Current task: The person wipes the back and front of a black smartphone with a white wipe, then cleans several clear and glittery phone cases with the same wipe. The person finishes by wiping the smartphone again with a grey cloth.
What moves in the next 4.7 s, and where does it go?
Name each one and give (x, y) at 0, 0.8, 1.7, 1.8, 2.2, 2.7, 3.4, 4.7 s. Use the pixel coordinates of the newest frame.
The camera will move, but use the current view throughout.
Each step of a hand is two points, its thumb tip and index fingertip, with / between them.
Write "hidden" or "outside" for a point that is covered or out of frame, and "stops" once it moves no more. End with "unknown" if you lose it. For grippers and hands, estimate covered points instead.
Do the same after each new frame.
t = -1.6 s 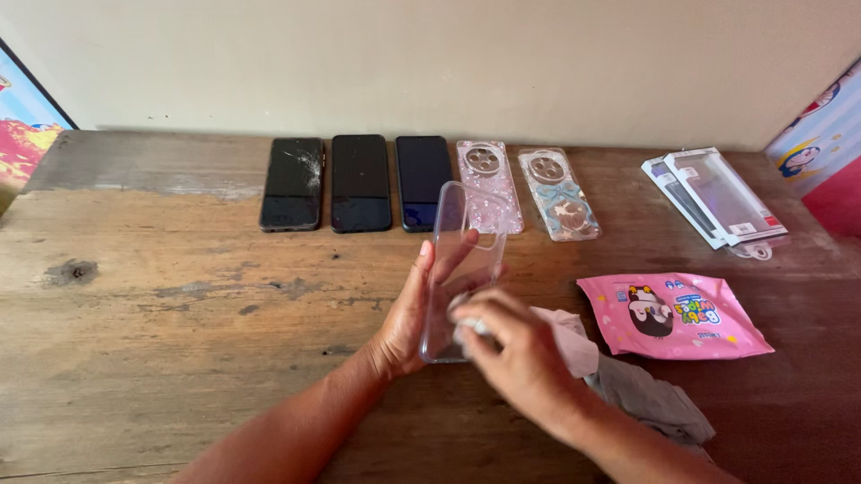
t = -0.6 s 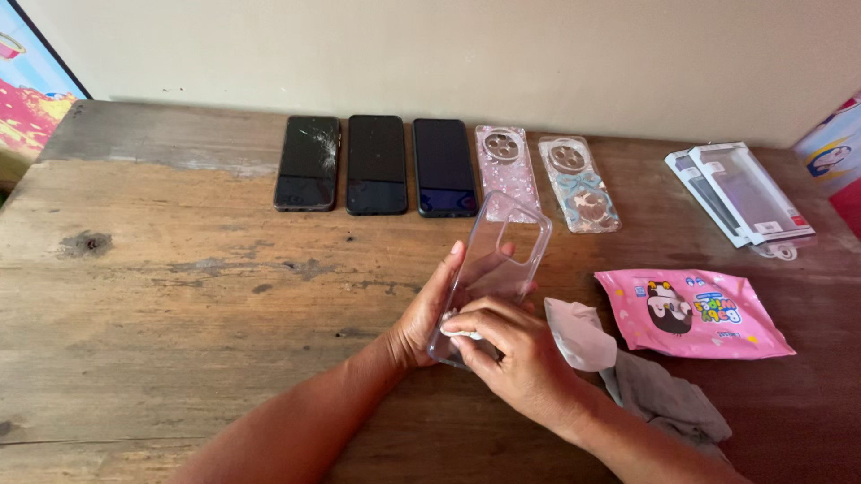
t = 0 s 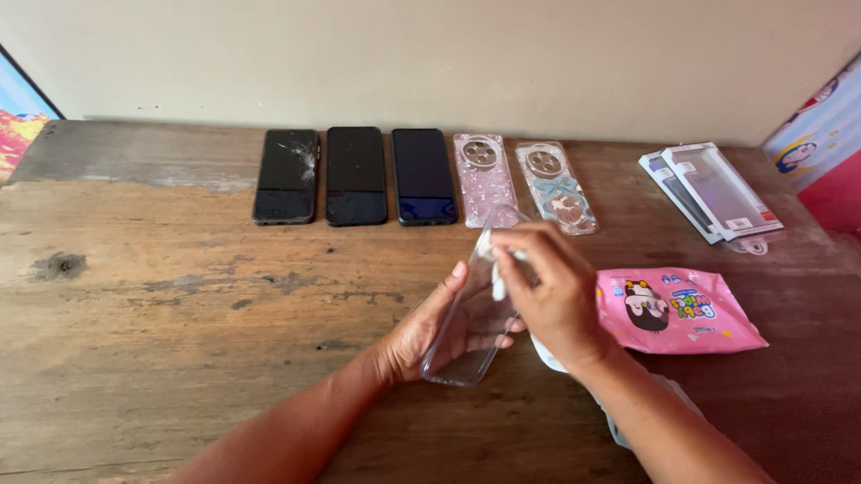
plain clear phone case: (475, 296) (464, 259) (455, 257) (457, 259) (464, 267) (464, 270) (482, 291) (456, 264)
small crumpled white wipe: (494, 263) (454, 312) (434, 347) (436, 341) (467, 291) (453, 295) (468, 283) (449, 336)
left hand: (454, 261)/(515, 270) (418, 231)/(475, 222) (410, 226)/(473, 218) (408, 227)/(473, 221) (419, 233)/(484, 232) (421, 236)/(484, 235) (454, 250)/(508, 273) (417, 236)/(461, 228)
right hand: (500, 251)/(503, 238) (454, 324)/(452, 309) (444, 347)/(431, 338) (448, 338)/(436, 330) (473, 291)/(474, 274) (462, 315)/(453, 295) (483, 282)/(479, 267) (465, 344)/(460, 331)

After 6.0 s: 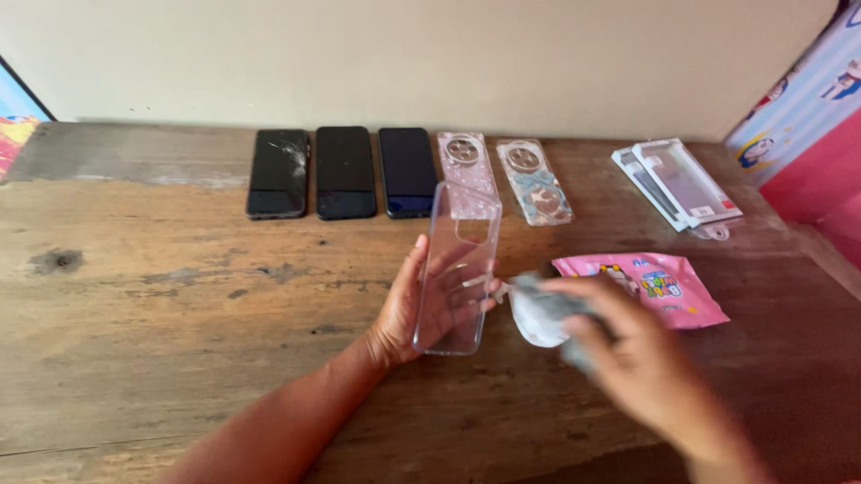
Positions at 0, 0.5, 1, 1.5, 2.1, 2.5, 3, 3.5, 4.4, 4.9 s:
plain clear phone case: (457, 269) (448, 271) (451, 267) (434, 252) (409, 232) (407, 227) (412, 222) (445, 256) (418, 228) (583, 171)
grey cloth: (562, 317) (456, 309) (483, 272) (465, 303) (472, 317) (474, 315) (482, 299) (477, 277) (478, 292) (605, 230)
left hand: (418, 234)/(480, 241) (414, 239)/(448, 219) (423, 233)/(454, 213) (401, 218)/(424, 197) (405, 209)/(388, 191) (440, 234)/(375, 182) (423, 226)/(426, 211) (425, 224)/(466, 224) (394, 206)/(438, 204) (509, 232)/(505, 212)
right hand: (563, 325)/(547, 293) (440, 283)/(432, 257) (481, 251)/(480, 228) (454, 279)/(456, 264) (439, 292)/(440, 284) (450, 294)/(458, 281) (463, 269)/(471, 259) (465, 251)/(467, 226) (476, 244)/(478, 234) (614, 192)/(615, 188)

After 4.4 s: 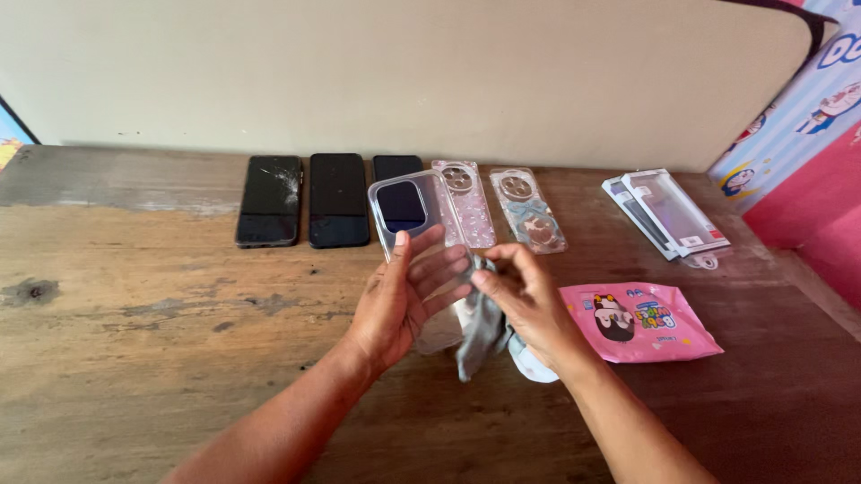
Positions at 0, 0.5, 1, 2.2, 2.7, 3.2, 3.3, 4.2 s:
plain clear phone case: (421, 258) (583, 199) (596, 211) (564, 209) (565, 211) (560, 212) (561, 211) (557, 223)
grey cloth: (482, 323) (605, 257) (602, 256) (548, 256) (548, 259) (548, 269) (555, 273) (468, 291)
clear phone case with blue bow design: (527, 210) (527, 210) (542, 204) (522, 200) (521, 201) (515, 200) (515, 199) (510, 207)
left hand: (397, 236)/(440, 233) (511, 261)/(506, 239) (548, 263)/(543, 237) (502, 231)/(500, 195) (500, 239)/(514, 207) (527, 260)/(524, 241) (522, 262)/(524, 238) (432, 255)/(438, 218)
right hand: (479, 274)/(480, 263) (613, 220)/(614, 216) (617, 224)/(616, 221) (573, 221)/(570, 223) (578, 222)/(593, 205) (558, 230)/(571, 219) (562, 230)/(572, 219) (461, 244)/(461, 244)

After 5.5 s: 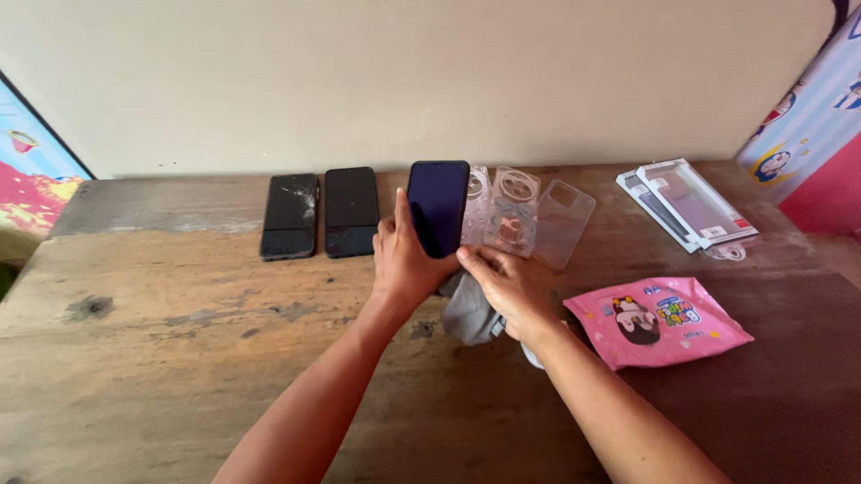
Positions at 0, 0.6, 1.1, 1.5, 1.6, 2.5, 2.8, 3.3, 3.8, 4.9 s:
grey cloth: (470, 308) (471, 406) (483, 323) (380, 389) (390, 341) (364, 419) (401, 293) (406, 299) (385, 340) (405, 288)
black smartphone with ring-holder case: (437, 211) (420, 315) (418, 343) (418, 337) (422, 341) (422, 336) (414, 348) (415, 351) (419, 340) (413, 353)
left hand: (465, 259)/(392, 193) (343, 303)/(411, 302) (358, 322)/(443, 339) (358, 318)/(432, 342) (361, 323)/(429, 336) (363, 320)/(438, 347) (362, 320)/(441, 342) (366, 319)/(446, 347) (358, 321)/(428, 336) (359, 320)/(445, 350)
right hand: (466, 255)/(459, 256) (453, 353)/(447, 357) (497, 282)/(485, 269) (404, 403)/(367, 388) (415, 362)/(380, 343) (406, 432)/(362, 433) (426, 313)/(399, 286) (432, 317)/(402, 298) (417, 358)/(386, 360) (430, 306)/(399, 288)

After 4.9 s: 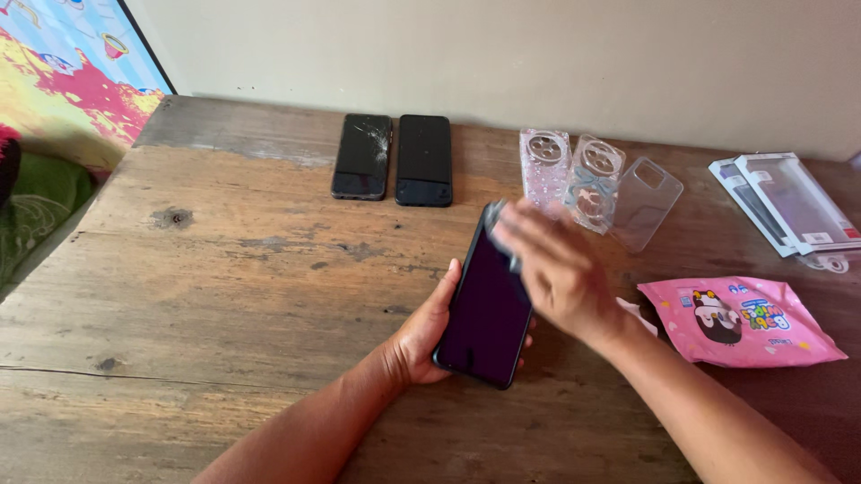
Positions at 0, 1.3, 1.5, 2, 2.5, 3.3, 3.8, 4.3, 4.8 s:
grey cloth: (502, 229) (508, 239) (458, 332) (477, 275) (501, 272) (531, 268) (505, 357) (513, 314) (475, 299)
black smartphone with ring-holder case: (491, 296) (492, 295) (493, 293) (504, 312) (500, 320) (487, 272) (449, 254) (442, 245) (447, 245)
left hand: (449, 255)/(525, 297) (432, 247)/(523, 289) (431, 245)/(516, 287) (508, 350)/(515, 317) (507, 348)/(510, 328) (450, 250)/(485, 269) (400, 241)/(433, 244) (483, 261)/(419, 213) (417, 230)/(483, 244)
right hand: (522, 250)/(498, 227) (525, 268)/(503, 240) (498, 367)/(463, 344) (484, 330)/(468, 297) (492, 283)/(473, 269) (533, 235)/(521, 219) (498, 305)/(480, 299) (493, 318)/(501, 281) (493, 332)/(473, 293)

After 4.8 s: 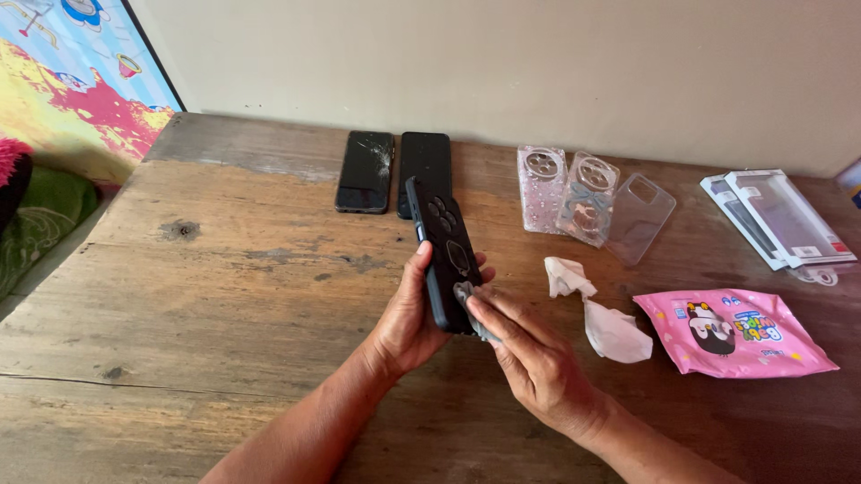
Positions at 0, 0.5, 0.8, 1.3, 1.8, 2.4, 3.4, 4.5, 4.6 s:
grey cloth: (472, 308) (488, 287) (460, 280) (484, 245) (517, 234) (513, 257) (482, 251) (516, 358) (517, 374)
black smartphone with ring-holder case: (445, 257) (469, 264) (480, 282) (488, 300) (495, 307) (492, 303) (494, 319) (459, 264) (457, 263)
left hand: (417, 242)/(480, 256) (431, 245)/(487, 265) (432, 262)/(489, 282) (449, 269)/(512, 297) (454, 274)/(516, 302) (455, 272)/(515, 299) (461, 279)/(518, 311) (433, 261)/(470, 270) (428, 259)/(467, 266)
right hand: (490, 340)/(470, 302) (513, 305)/(496, 283) (505, 301)/(465, 285) (524, 269)/(489, 251) (538, 259)/(517, 236) (531, 285)/(507, 265) (491, 265)/(465, 261) (506, 330)/(497, 311) (504, 348)/(496, 332)

